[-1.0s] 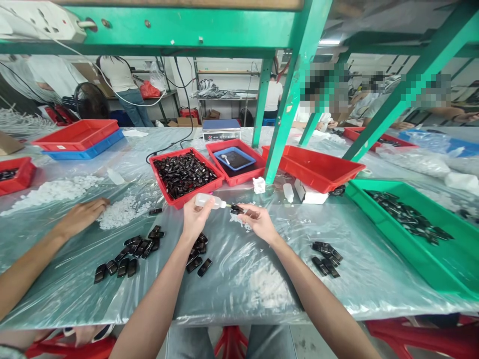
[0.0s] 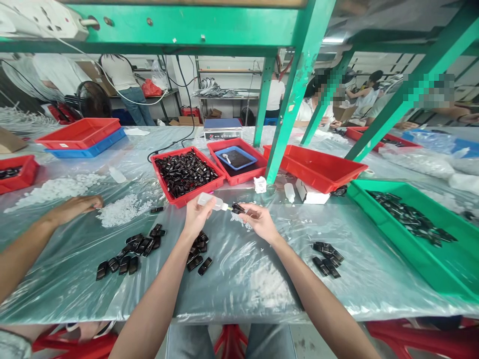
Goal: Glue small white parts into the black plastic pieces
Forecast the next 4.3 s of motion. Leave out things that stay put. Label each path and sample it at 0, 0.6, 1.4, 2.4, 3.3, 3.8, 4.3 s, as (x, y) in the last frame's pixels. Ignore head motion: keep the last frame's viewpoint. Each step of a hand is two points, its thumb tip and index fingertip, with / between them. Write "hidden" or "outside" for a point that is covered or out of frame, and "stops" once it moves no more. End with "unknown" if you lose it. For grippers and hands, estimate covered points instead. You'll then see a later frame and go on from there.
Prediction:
black plastic piece: (238, 208) (238, 208) (238, 208) (257, 193) (241, 205) (237, 212) (249, 199)
left hand: (216, 197)/(216, 202) (219, 199)/(217, 202) (220, 200)/(219, 202) (220, 209)/(213, 198) (234, 207)/(235, 208) (233, 207)/(234, 207) (257, 235)/(260, 232)
right hand: (237, 215)/(237, 206) (238, 215)/(236, 207) (238, 215)/(237, 207) (256, 198)/(254, 193) (241, 210)/(240, 203) (236, 216)/(234, 209) (248, 204)/(247, 197)

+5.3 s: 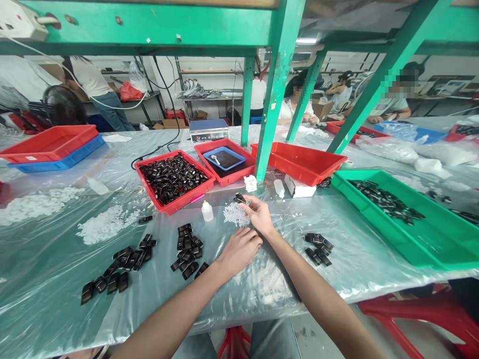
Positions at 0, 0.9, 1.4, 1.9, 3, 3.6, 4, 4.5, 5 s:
black plastic piece: (239, 198) (233, 209) (234, 206) (234, 205) (232, 204) (230, 207) (230, 208) (232, 210) (244, 203)
left hand: (259, 245)/(260, 248) (241, 222)/(237, 221) (238, 220)/(244, 221) (227, 212)/(231, 211) (228, 212)/(229, 202) (228, 211)/(230, 208) (229, 211)/(231, 205) (227, 214)/(230, 209) (230, 216)/(226, 202)
right hand: (239, 205)/(239, 198) (234, 212)/(231, 205) (235, 210)/(231, 205) (233, 209)/(232, 204) (233, 211)/(231, 205) (232, 211)/(227, 217) (230, 213)/(229, 207) (236, 212)/(228, 207) (243, 210)/(242, 199)

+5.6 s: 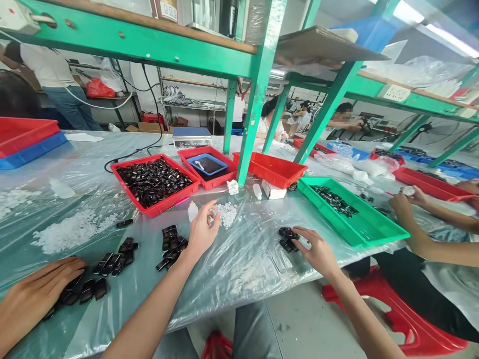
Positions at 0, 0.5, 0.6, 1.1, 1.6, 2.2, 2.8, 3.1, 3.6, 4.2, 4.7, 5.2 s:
black plastic piece: hidden hidden hidden hidden hidden hidden (194, 254) (215, 215) (218, 214) (219, 212) (217, 207) (216, 209)
left hand: (217, 214)/(217, 202) (217, 215)/(217, 201) (216, 214)/(216, 200) (173, 196)/(176, 193) (166, 196)/(168, 193) (177, 200)/(176, 195) (180, 198)/(179, 195) (212, 210)/(214, 206) (216, 212)/(217, 208) (215, 212)/(215, 207) (215, 213)/(210, 208) (217, 213)/(216, 204)
right hand: (292, 238)/(289, 230) (280, 240)/(280, 228) (281, 240)/(282, 226) (236, 240)/(232, 234) (184, 278)/(176, 270) (171, 283)/(180, 272) (192, 253)/(189, 253) (211, 209)/(205, 215) (221, 207)/(213, 213) (222, 205)/(212, 210) (220, 208)/(216, 201) (218, 209)/(212, 207)

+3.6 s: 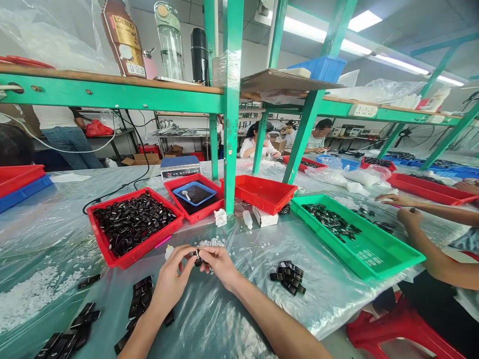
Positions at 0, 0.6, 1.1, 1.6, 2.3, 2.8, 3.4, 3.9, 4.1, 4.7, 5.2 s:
black plastic piece: (198, 258) (198, 255) (198, 248) (197, 250) (200, 253) (199, 252) (201, 250) (200, 251) (200, 250) (197, 252) (205, 241)
left hand: (194, 256)/(197, 250) (193, 256)/(195, 249) (195, 256)/(191, 249) (197, 256)/(197, 243) (196, 256)/(200, 248) (195, 256)/(197, 251) (196, 256)/(195, 245) (198, 258)/(200, 251) (197, 257)/(198, 247) (195, 256)/(197, 249) (174, 251)/(168, 236)
right hand: (199, 251)/(192, 257) (201, 247)/(191, 253) (199, 250)/(198, 240) (198, 252)/(192, 248) (198, 257)/(194, 243) (197, 258)/(194, 240) (203, 256)/(199, 234) (201, 257)/(198, 234) (201, 256)/(198, 234) (196, 257)/(194, 248) (204, 247)/(204, 240)

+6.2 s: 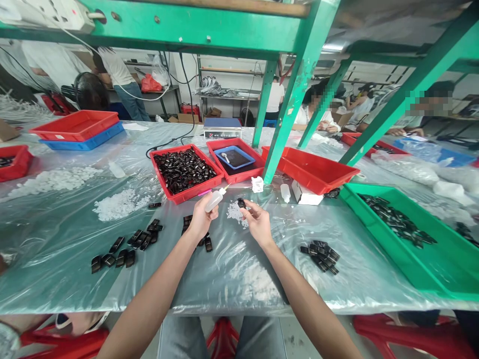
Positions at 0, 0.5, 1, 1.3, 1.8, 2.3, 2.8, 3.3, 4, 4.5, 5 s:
black plastic piece: (241, 203) (240, 204) (236, 207) (234, 210) stops
left hand: (214, 191)/(217, 200) (215, 191)/(213, 201) (216, 192)/(215, 199) (216, 193)/(215, 200) (217, 193)/(215, 202) (216, 193)/(216, 201) (216, 193)/(215, 200) (213, 197)/(214, 199) stops
right hand: (240, 207)/(240, 201) (239, 208)/(238, 201) (237, 212)/(235, 202) (236, 215)/(231, 204) stops

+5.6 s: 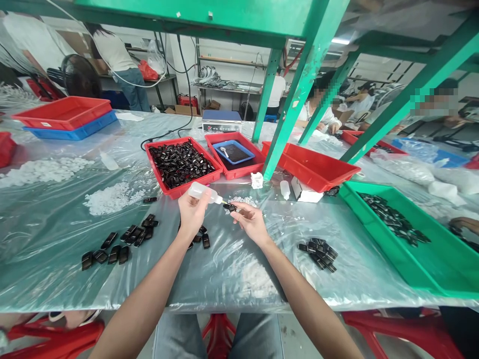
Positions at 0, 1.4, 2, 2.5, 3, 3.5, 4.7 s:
black plastic piece: (230, 207) (227, 209) (227, 209) (227, 209) (230, 206) (241, 198) (243, 196)
left hand: (210, 188)/(210, 197) (215, 192)/(215, 197) (216, 192)/(215, 197) (217, 196)/(215, 197) (213, 188)/(211, 197) (213, 187)/(206, 187) (228, 215)/(230, 210)
right hand: (230, 212)/(229, 204) (231, 214)/(227, 206) (230, 213)/(227, 207) (230, 213)/(227, 206) (231, 211)/(229, 203) (241, 204)/(241, 196) (243, 202)/(245, 197)

